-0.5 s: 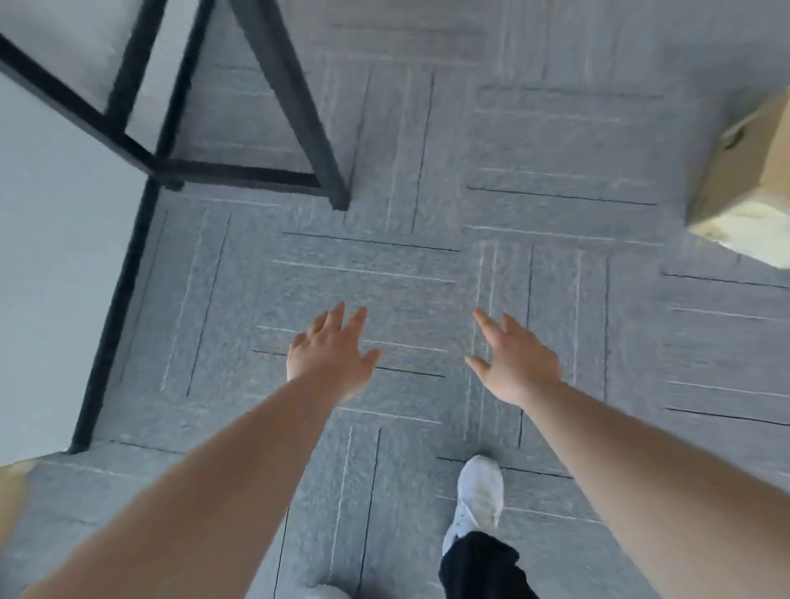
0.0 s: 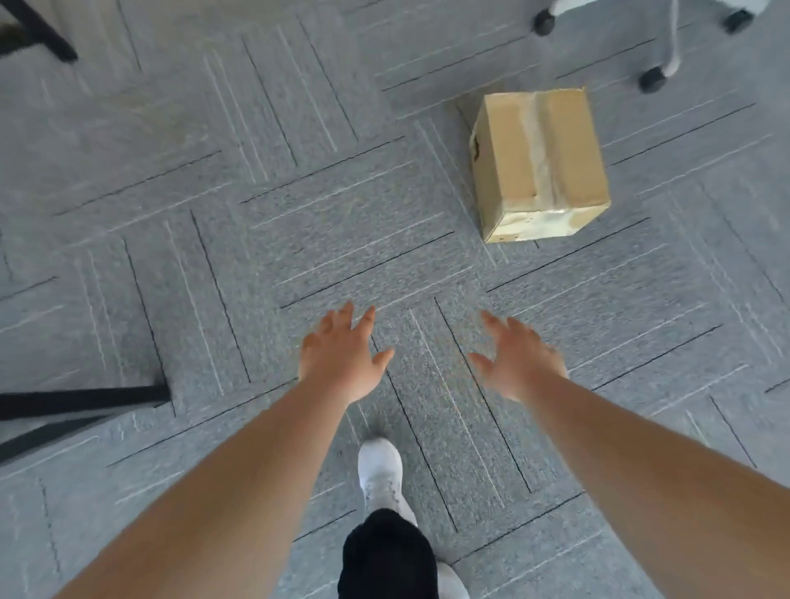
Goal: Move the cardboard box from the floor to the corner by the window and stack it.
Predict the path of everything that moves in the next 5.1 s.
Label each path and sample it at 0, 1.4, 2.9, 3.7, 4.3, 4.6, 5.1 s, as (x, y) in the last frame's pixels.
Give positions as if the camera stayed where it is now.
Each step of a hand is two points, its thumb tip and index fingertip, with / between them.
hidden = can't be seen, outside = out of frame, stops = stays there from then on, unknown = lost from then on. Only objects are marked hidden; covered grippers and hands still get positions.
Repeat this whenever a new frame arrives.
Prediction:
taped brown cardboard box: (539, 164) (529, 187) outside outside outside outside outside
left hand: (393, 344)/(371, 298) (541, 119)/(561, 92) outside outside outside unknown
right hand: (473, 352)/(487, 304) (546, 161)/(586, 186) outside outside outside unknown

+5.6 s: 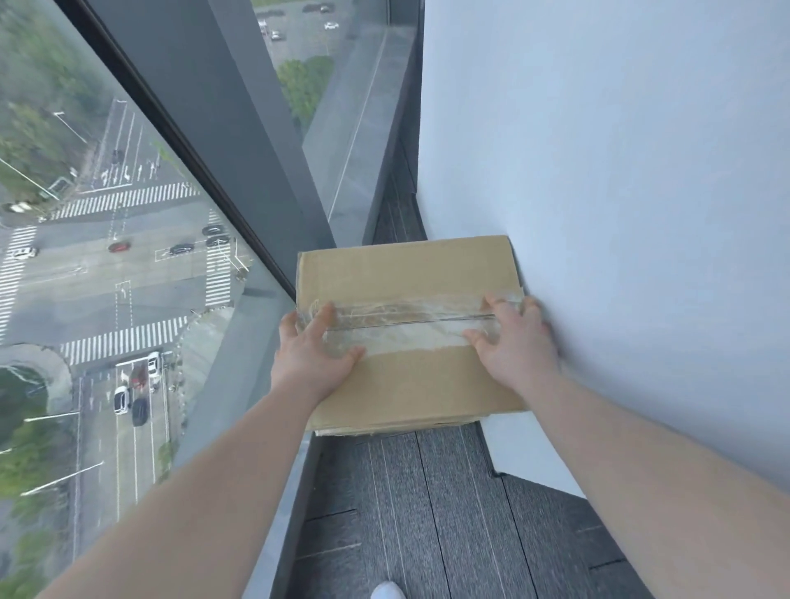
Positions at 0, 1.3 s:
left hand: (359, 343)/(331, 303) (357, 361)/(339, 325)
right hand: (470, 327)/(490, 293) (466, 344)/(482, 305)

